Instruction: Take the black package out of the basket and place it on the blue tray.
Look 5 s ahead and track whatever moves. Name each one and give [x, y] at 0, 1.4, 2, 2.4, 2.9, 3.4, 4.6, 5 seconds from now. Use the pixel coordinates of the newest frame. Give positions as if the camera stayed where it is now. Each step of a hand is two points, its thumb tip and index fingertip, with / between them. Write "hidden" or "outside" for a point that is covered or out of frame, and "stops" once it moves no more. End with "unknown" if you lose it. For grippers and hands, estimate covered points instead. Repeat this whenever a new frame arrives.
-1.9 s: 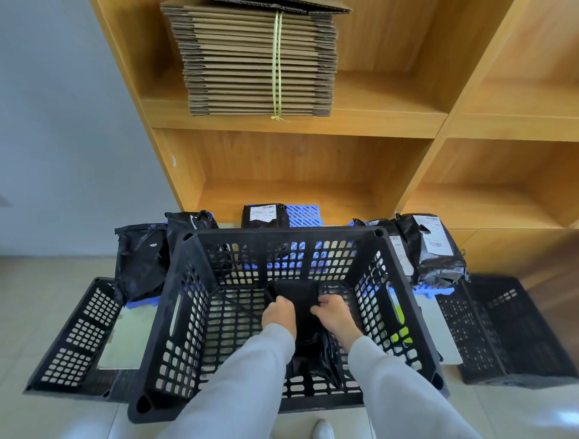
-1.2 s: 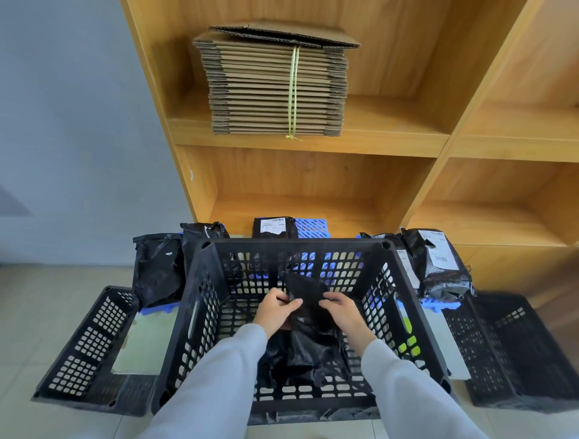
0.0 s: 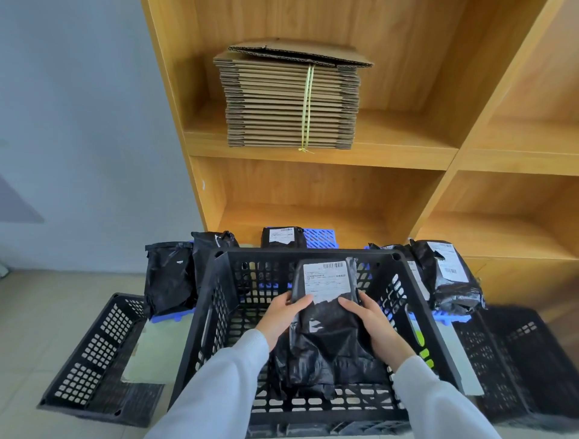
black package with white label: [327, 326] [334, 228] [321, 252] [320, 256] [319, 240] stops
left hand: [314, 297]/[311, 295] [282, 228]/[277, 235] [283, 230]/[280, 240] [282, 230]/[279, 240] [288, 228]/[286, 232] [285, 260]/[286, 264] [291, 339]/[278, 339] [305, 330]/[283, 333]
right hand: [338, 300]/[339, 291] [348, 213]/[347, 217] [332, 239]/[332, 240] [334, 246]/[338, 247] [341, 217]/[336, 218] [345, 262]/[337, 263] [322, 333]/[319, 332] [320, 327]/[321, 326]

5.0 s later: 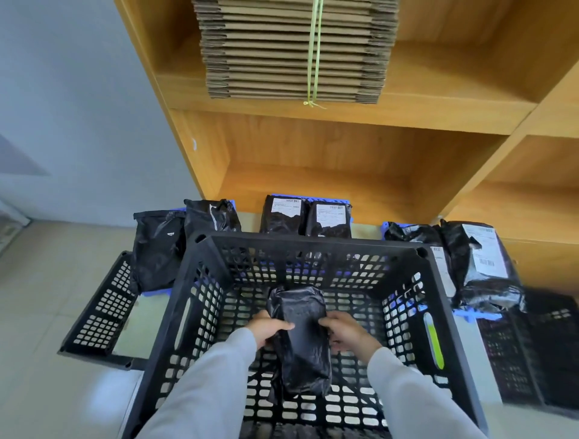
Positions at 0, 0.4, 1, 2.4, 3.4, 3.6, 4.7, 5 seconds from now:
black package with white label: [300, 340] [294, 319] [311, 326] [366, 225] [330, 222] [330, 228] [334, 211] [334, 211]
left hand: [301, 326]/[278, 322] [291, 312]/[282, 306] [284, 320]/[295, 315] [275, 209]/[278, 211] [270, 211]/[268, 222] [270, 211]/[269, 222] [273, 222]/[278, 227] [290, 249]/[298, 253]
right hand: [319, 321]/[321, 318] [303, 322]/[311, 302] [298, 324]/[290, 317] [369, 232]/[378, 217] [333, 222]/[344, 222] [338, 235]/[341, 233] [355, 230]/[344, 231] [368, 275]/[356, 276]

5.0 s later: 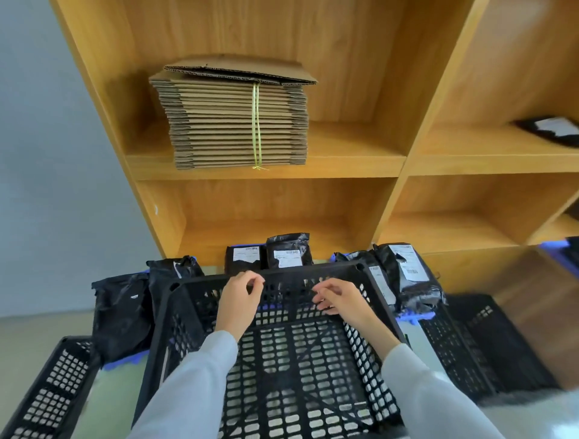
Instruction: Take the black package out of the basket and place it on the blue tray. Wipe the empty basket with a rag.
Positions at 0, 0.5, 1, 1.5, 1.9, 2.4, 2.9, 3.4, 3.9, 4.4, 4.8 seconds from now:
lime green rag with black trim: [388, 354] [388, 354] [388, 354] [387, 360] [387, 360] [408, 339] [411, 357] [400, 361] [385, 336] [361, 282] [365, 290]
left hand: [258, 279]/[265, 282] [332, 279]/[337, 284] [387, 279]/[380, 277] [383, 284]/[375, 277] [382, 285]/[373, 278] [368, 282]/[362, 267] [289, 289]/[287, 264] [297, 292]/[297, 259] [306, 293]/[304, 258] stops
right hand: [323, 289]/[314, 292] [390, 283]/[380, 285] [420, 316]/[414, 317] [404, 359]/[420, 360] [409, 367]/[414, 367] [424, 339]/[429, 339] [415, 355]/[421, 350] [414, 375]/[428, 372] [388, 326]/[415, 332] [364, 272]/[385, 277] [369, 283]/[390, 288]

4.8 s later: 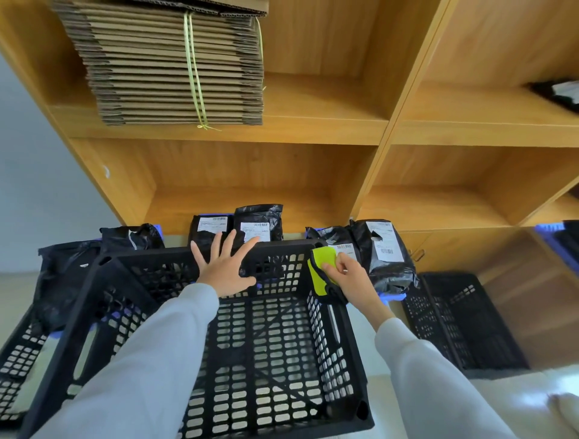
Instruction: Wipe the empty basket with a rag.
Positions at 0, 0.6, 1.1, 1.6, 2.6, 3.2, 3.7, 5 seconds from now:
lime green rag with black trim: [325, 271] [346, 353] [345, 348] [326, 269] [347, 352] [336, 308] [325, 253] [296, 248]
left hand: [255, 275]/[256, 233] [257, 280]/[255, 235] [257, 280]/[256, 236] [256, 277]/[257, 236] [253, 276]/[257, 236] [252, 273]/[257, 237] [250, 271]/[257, 236] [208, 260]/[213, 228]
right hand: [324, 265]/[344, 273] [343, 345]/[371, 356] [341, 336]/[369, 347] [323, 261]/[345, 269] [343, 346]/[372, 357] [335, 298]/[352, 307] [330, 246]/[335, 261] [304, 246]/[300, 231]

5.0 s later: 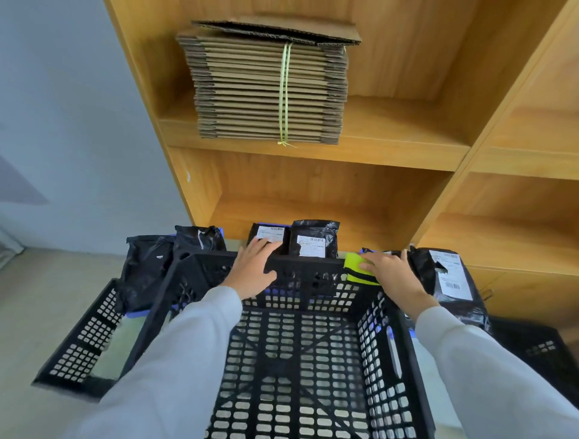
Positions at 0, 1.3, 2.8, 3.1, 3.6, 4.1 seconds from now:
lime green rag with black trim: [360, 269] [287, 264] [305, 264] [343, 267] [345, 268] [271, 263]
left hand: [272, 268]/[280, 238] [178, 257]/[185, 244] [183, 256]/[189, 241] [182, 257]/[179, 243] [181, 258]/[182, 249] [178, 257]/[180, 249]
right hand: [366, 268]/[363, 252] [289, 262]/[289, 253] [315, 265]/[305, 249] [351, 265]/[341, 251] [352, 266]/[345, 254] [272, 260]/[269, 248]

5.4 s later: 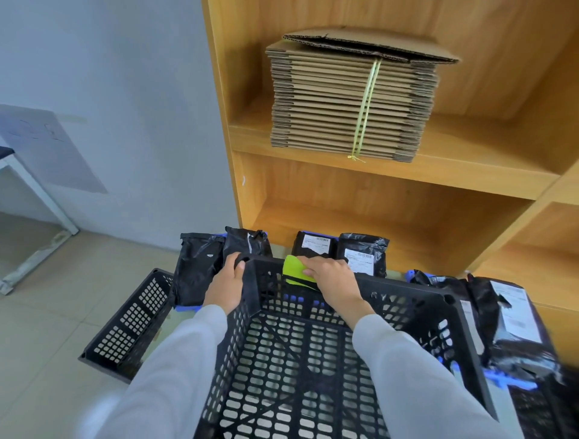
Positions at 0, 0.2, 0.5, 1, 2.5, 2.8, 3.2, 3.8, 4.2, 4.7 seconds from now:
lime green rag with black trim: [298, 271] [343, 279] [404, 291] [376, 287] [265, 264] [257, 258] [247, 262] [231, 289] [213, 331] [191, 386]
left hand: [241, 261]/[243, 254] [241, 261]/[241, 254] [242, 261]/[242, 253] [240, 261]/[241, 252] [274, 264]/[278, 256] [264, 263]/[263, 258] [252, 262]/[249, 256] [233, 287]/[227, 282] [218, 329]/[211, 325] [197, 381]/[187, 377]
right hand: [306, 270]/[299, 255] [351, 281]/[343, 266] [412, 289]/[403, 275] [381, 284]/[375, 272] [303, 262]/[306, 261] [305, 261]/[305, 259] [305, 262]/[305, 260] stops

